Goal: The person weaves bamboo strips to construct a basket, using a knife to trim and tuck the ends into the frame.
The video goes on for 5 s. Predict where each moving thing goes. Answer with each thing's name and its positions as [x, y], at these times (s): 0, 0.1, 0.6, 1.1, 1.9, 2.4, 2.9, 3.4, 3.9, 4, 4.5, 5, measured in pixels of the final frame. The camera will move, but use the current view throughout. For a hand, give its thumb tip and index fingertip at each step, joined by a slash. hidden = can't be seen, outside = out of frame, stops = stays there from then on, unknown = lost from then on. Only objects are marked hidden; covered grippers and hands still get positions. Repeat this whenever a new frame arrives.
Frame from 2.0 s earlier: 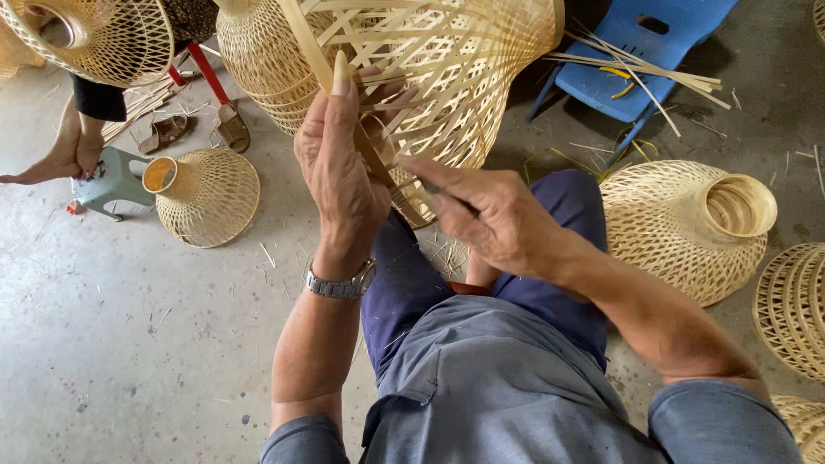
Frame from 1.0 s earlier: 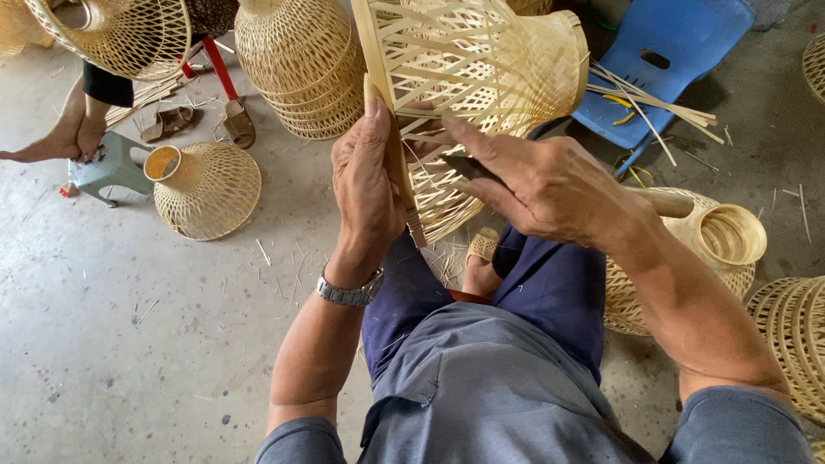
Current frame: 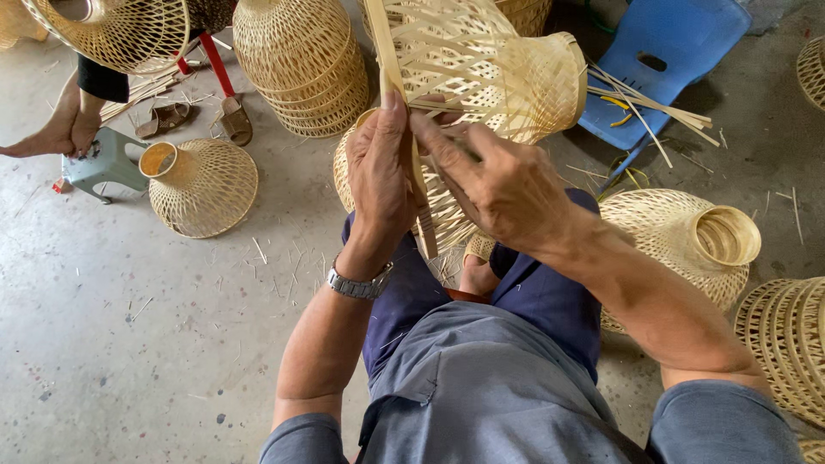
woven bamboo basket with open lattice rim: [467, 88] [453, 98] [422, 91] [402, 82] [418, 84] [411, 81] [407, 75] [411, 77] stops
knife with wooden handle: [528, 200] [534, 182] [525, 203] [517, 224] [549, 218] [569, 219] [524, 224] [493, 217] [493, 211] [493, 212] [519, 218] [537, 246]
left hand: [389, 103]/[431, 127] [390, 102]/[429, 125] [300, 102]/[352, 90] [241, 118]/[302, 97] [265, 117]/[332, 106] [246, 115]/[311, 103] [245, 120]/[307, 108] [333, 131]/[348, 114] [363, 138]/[370, 121] [367, 138]/[375, 125] [389, 139]/[396, 125] [394, 138]/[398, 127]
right hand: [445, 161]/[425, 116] [465, 122]/[459, 79] [539, 219]/[535, 171] [480, 215]/[499, 155] [462, 180]/[461, 131] [565, 134]/[576, 84] [483, 206]/[497, 142] [421, 198]/[449, 115] [426, 187]/[451, 127] [426, 189]/[452, 138] [448, 183]/[460, 153] [455, 164]/[477, 209]

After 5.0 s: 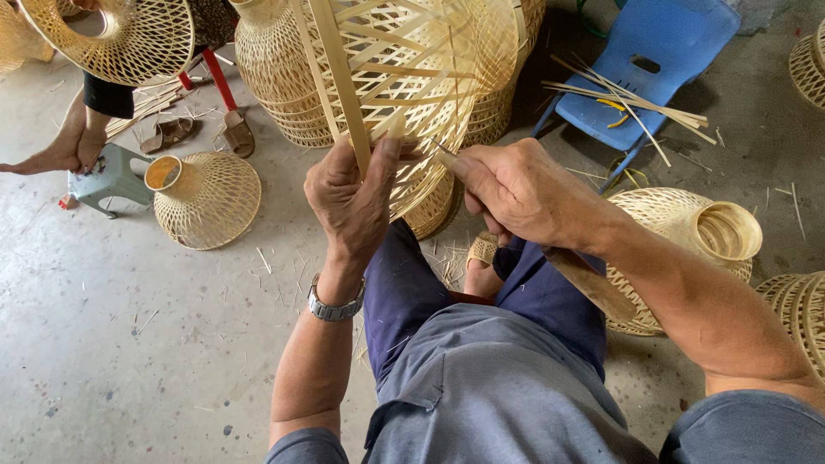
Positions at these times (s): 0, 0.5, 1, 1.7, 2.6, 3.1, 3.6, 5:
woven bamboo basket with open lattice rim: [412, 75] [412, 74] [405, 73] [406, 71] [390, 64] [379, 62] [370, 63] [412, 70]
knife with wooden handle: [535, 238] [535, 237] [536, 235] [535, 232] [523, 226] [506, 234] [503, 232] [483, 175]
left hand: [393, 137]/[397, 127] [394, 138]/[397, 131] [398, 139]/[402, 130] [394, 134]/[398, 123] [393, 134]/[398, 125] [398, 139]/[401, 136] [395, 137]/[397, 134] [368, 132]/[383, 127]
right hand: [453, 160]/[476, 205] [452, 158]/[476, 208] [454, 151]/[473, 204] [461, 149]/[452, 184] [445, 126]/[438, 173] [436, 122]/[428, 169] [427, 126]/[429, 175] [413, 152]/[429, 133]

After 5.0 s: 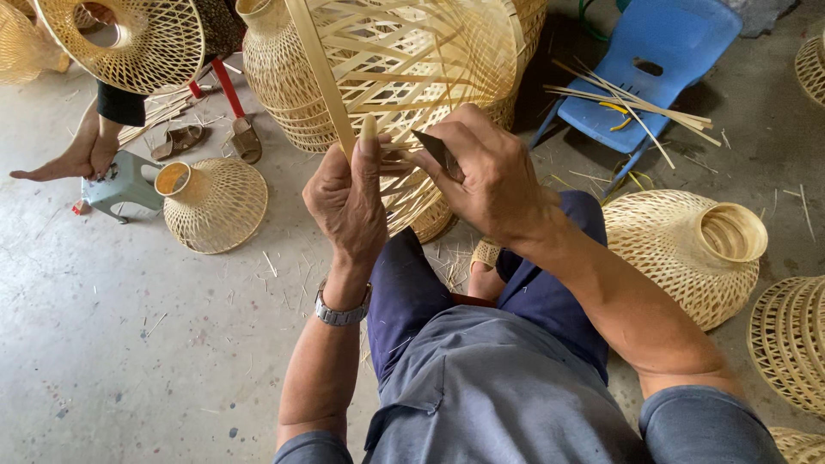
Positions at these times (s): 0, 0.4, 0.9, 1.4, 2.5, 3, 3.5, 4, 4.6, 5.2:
woven bamboo basket with open lattice rim: [412, 77] [406, 79] [432, 88] [454, 80] [526, 197] [505, 207] [486, 219] [485, 176] [444, 98] [485, 112]
knife with wooden handle: [483, 180] [477, 195] [491, 196] [530, 137] [529, 79] [549, 99] [525, 93] [563, 150] [595, 196] [645, 167]
left hand: [369, 139]/[385, 133] [370, 143]/[381, 129] [381, 141]/[402, 134] [417, 183]/[420, 166] [427, 180]/[412, 178] [431, 178]/[431, 143] [428, 174]/[430, 136] [397, 139]/[407, 121] [297, 123]/[325, 112] [318, 131]/[361, 120]
right hand: [414, 157]/[430, 139] [407, 179]/[431, 178] [440, 177]/[449, 185] [454, 149]/[457, 143] [418, 111]/[433, 109] [459, 156]/[426, 142] [431, 146]/[454, 138] outside [573, 143]/[568, 149] [610, 104]/[622, 99]

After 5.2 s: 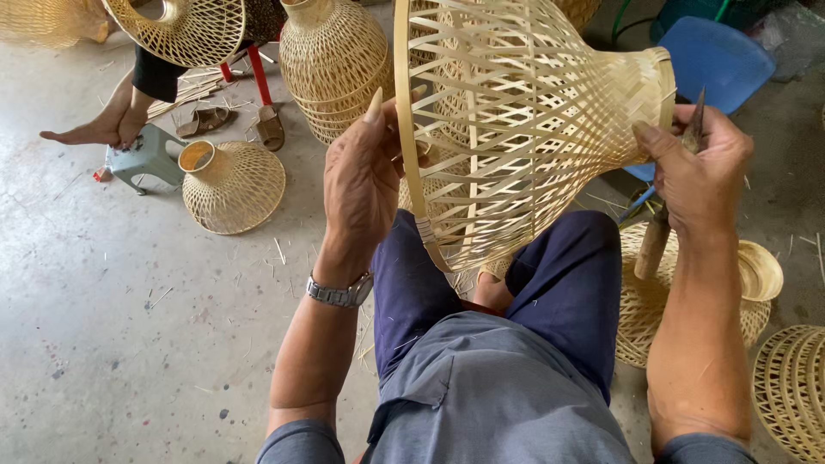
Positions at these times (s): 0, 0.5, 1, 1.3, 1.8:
woven bamboo basket with open lattice rim: [522, 116] [529, 104] [529, 97] [484, 101] [394, 96]
knife with wooden handle: [670, 187] [684, 188] [702, 182] [669, 176] [573, 160]
left hand: [365, 115]/[405, 110] [408, 117]/[409, 120] [414, 133]/[420, 121] [382, 151]/[389, 138] [300, 160]/[306, 145]
right hand: [642, 123]/[653, 119] [655, 125]/[671, 118] [672, 114]/[690, 112] [634, 119]/[652, 119] [577, 144]/[572, 103]

